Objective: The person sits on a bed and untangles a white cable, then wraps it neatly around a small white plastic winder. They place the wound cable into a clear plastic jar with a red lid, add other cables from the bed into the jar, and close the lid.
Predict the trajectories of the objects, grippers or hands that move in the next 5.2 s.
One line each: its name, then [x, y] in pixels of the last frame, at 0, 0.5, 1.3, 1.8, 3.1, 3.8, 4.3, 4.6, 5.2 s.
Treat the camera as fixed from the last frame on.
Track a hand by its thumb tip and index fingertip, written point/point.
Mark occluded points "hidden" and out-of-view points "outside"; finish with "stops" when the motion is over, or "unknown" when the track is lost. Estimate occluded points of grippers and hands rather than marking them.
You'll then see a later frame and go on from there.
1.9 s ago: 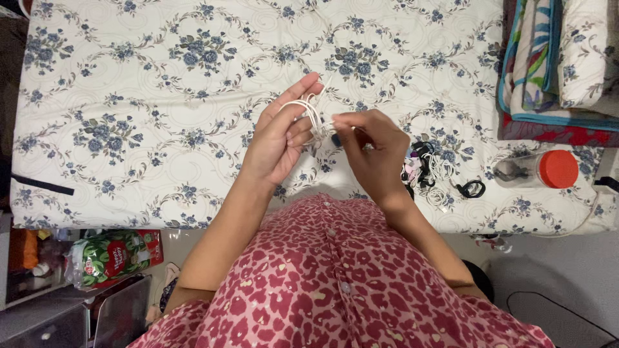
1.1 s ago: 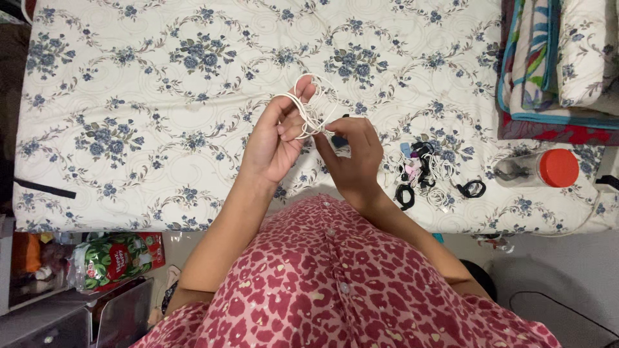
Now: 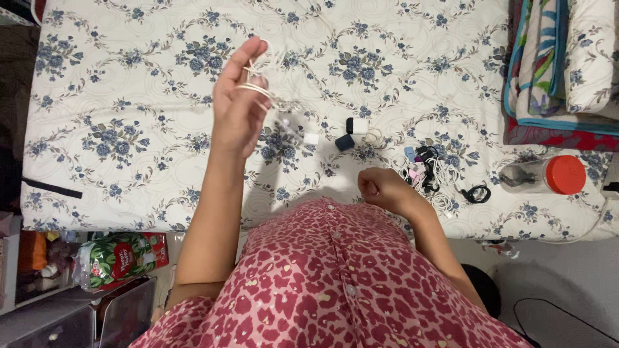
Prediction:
white earphone cable: [263, 95] [316, 99] [288, 96] [314, 72] [334, 123] [314, 130] [322, 134] [318, 126] [309, 134]
left hand: [263, 80]/[256, 40] [331, 120]/[307, 59] [289, 97]/[253, 46] [326, 96]/[290, 38] [330, 138]/[335, 131] [310, 125]/[307, 123] [299, 121]/[297, 127] [309, 133]/[301, 131] [306, 142]/[300, 133]
right hand: [365, 198]/[369, 193] [311, 152]/[312, 130] [419, 129]/[408, 128] [325, 138]/[342, 120] [361, 113]/[353, 120] [321, 118]/[322, 126] [401, 96]/[416, 116] [370, 133]/[363, 120] [357, 122]/[349, 130]

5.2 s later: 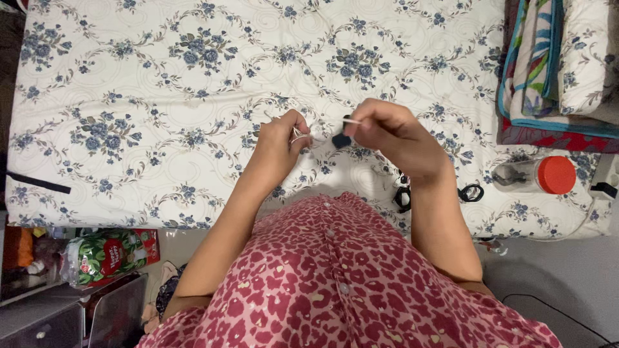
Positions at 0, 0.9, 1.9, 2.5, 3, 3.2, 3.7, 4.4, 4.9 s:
white earphone cable: [309, 133] [305, 125] [285, 125] [292, 127] [303, 130] [303, 156] [230, 124] [278, 103] [244, 110]
left hand: [306, 141]/[300, 132] [301, 114]/[302, 117] [279, 108]/[283, 120] [286, 116]/[293, 121] [296, 123]/[298, 129] [292, 124]/[304, 129] [184, 90]/[188, 100] [236, 102]/[282, 87] [161, 80]/[231, 67]
right hand: [359, 123]/[351, 131] [306, 147]/[310, 133] [283, 158]/[290, 143] [298, 145]/[300, 138] [316, 153]/[314, 146] [326, 154]/[331, 161] [467, 146]/[461, 138] [301, 148]/[312, 125] [300, 132]/[306, 144]

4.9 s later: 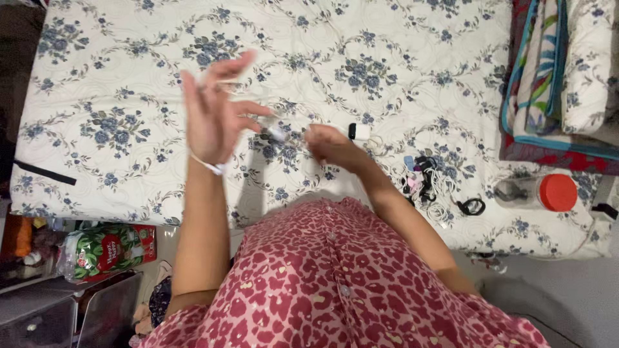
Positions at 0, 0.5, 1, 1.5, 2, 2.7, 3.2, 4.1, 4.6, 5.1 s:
white earphone cable: [253, 111] [240, 108] [311, 111] [348, 112] [284, 136] [316, 128] [318, 129] [336, 137] [315, 144] [272, 148]
left hand: [178, 77]/[245, 69] [179, 91]/[202, 80] [223, 141]/[224, 142] [341, 114]/[333, 126] [246, 90]/[255, 108] [307, 111]/[318, 112] [304, 104]/[313, 102] [327, 141]/[322, 148] [285, 97]/[293, 112] [196, 165]/[187, 162]
right hand: [306, 137]/[310, 149] [357, 139]/[361, 121] [408, 61]/[412, 64] [369, 99]/[374, 95] [598, 109]/[591, 80] [357, 129]/[357, 132] [348, 130]/[343, 125] [389, 124]/[382, 110] [367, 133]/[360, 96] [357, 118]/[354, 84]

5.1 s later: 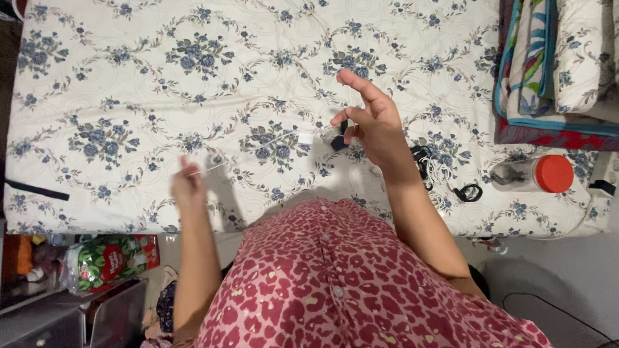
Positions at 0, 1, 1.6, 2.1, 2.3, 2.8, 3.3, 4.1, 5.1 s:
white earphone cable: [266, 144] [317, 142] [305, 132] [301, 133] [303, 131] [301, 131] [300, 131] [304, 129] [307, 134]
left hand: [191, 165]/[182, 162] [304, 129]/[306, 144] [287, 119]/[306, 125] [300, 132]/[282, 131] [301, 131]/[282, 128] [307, 142]/[300, 122] [307, 146]/[291, 118] [312, 146]/[293, 140] [291, 110]/[298, 123]
right hand: [350, 110]/[345, 75] [339, 128]/[329, 108] [327, 133]/[324, 108] [314, 144]/[314, 147] [320, 139]/[312, 142] [316, 145]/[315, 143] [319, 135]/[316, 134] [326, 124]/[322, 130] [346, 152]/[337, 147]

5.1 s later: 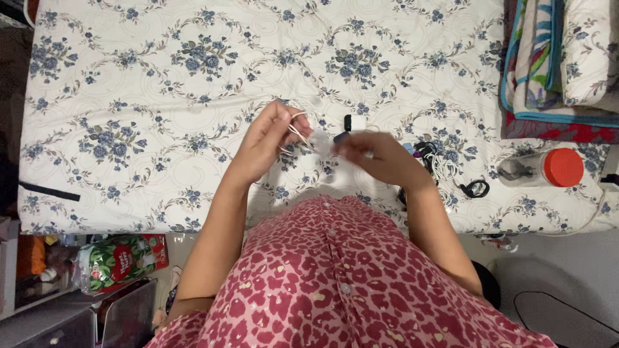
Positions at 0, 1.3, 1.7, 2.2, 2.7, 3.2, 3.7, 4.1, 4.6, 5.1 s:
white earphone cable: [305, 135] [280, 126] [281, 131] [275, 116] [279, 120] [295, 126] [293, 129] [287, 120] [281, 96] [277, 96]
left hand: [288, 112]/[296, 124] [275, 146]/[253, 121] [240, 104]/[243, 128] [257, 115]/[245, 117] [288, 118]/[267, 106] [308, 131]/[284, 113] [307, 133]/[278, 117] [296, 128]/[272, 118] [271, 101]/[236, 97] [289, 103]/[254, 94]
right hand: [344, 151]/[335, 147] [328, 137]/[328, 125] [343, 128]/[341, 106] [359, 116]/[358, 107] [354, 138]/[352, 131] [319, 140]/[319, 130] [313, 145]/[308, 146] [332, 128]/[332, 126] [356, 132]/[358, 123] [344, 126]/[338, 112]

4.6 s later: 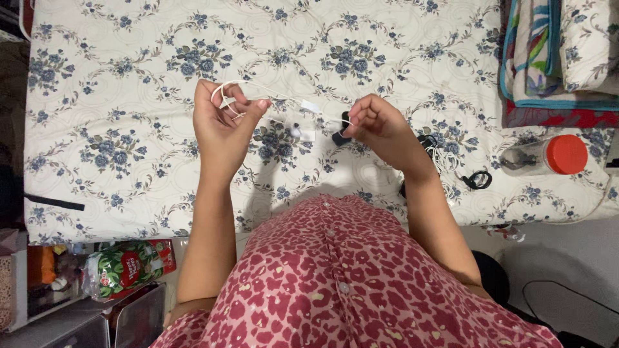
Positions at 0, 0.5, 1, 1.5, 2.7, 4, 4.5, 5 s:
white earphone cable: [271, 97] [266, 98] [275, 84] [281, 102] [317, 105] [319, 113] [327, 112] [325, 121]
left hand: [261, 102]/[225, 100] [278, 104]/[242, 96] [280, 115]/[241, 98] [297, 111]/[272, 100] [300, 106]/[295, 119] [311, 116]/[306, 124] [312, 104]/[311, 125] [315, 109]/[314, 129]
right hand: [349, 129]/[350, 120] [337, 124]/[330, 110] [340, 107]/[346, 96] [327, 125]/[341, 120] [351, 115]/[336, 120] [377, 120]/[364, 103] [356, 136]/[349, 120] [341, 141]/[339, 137]

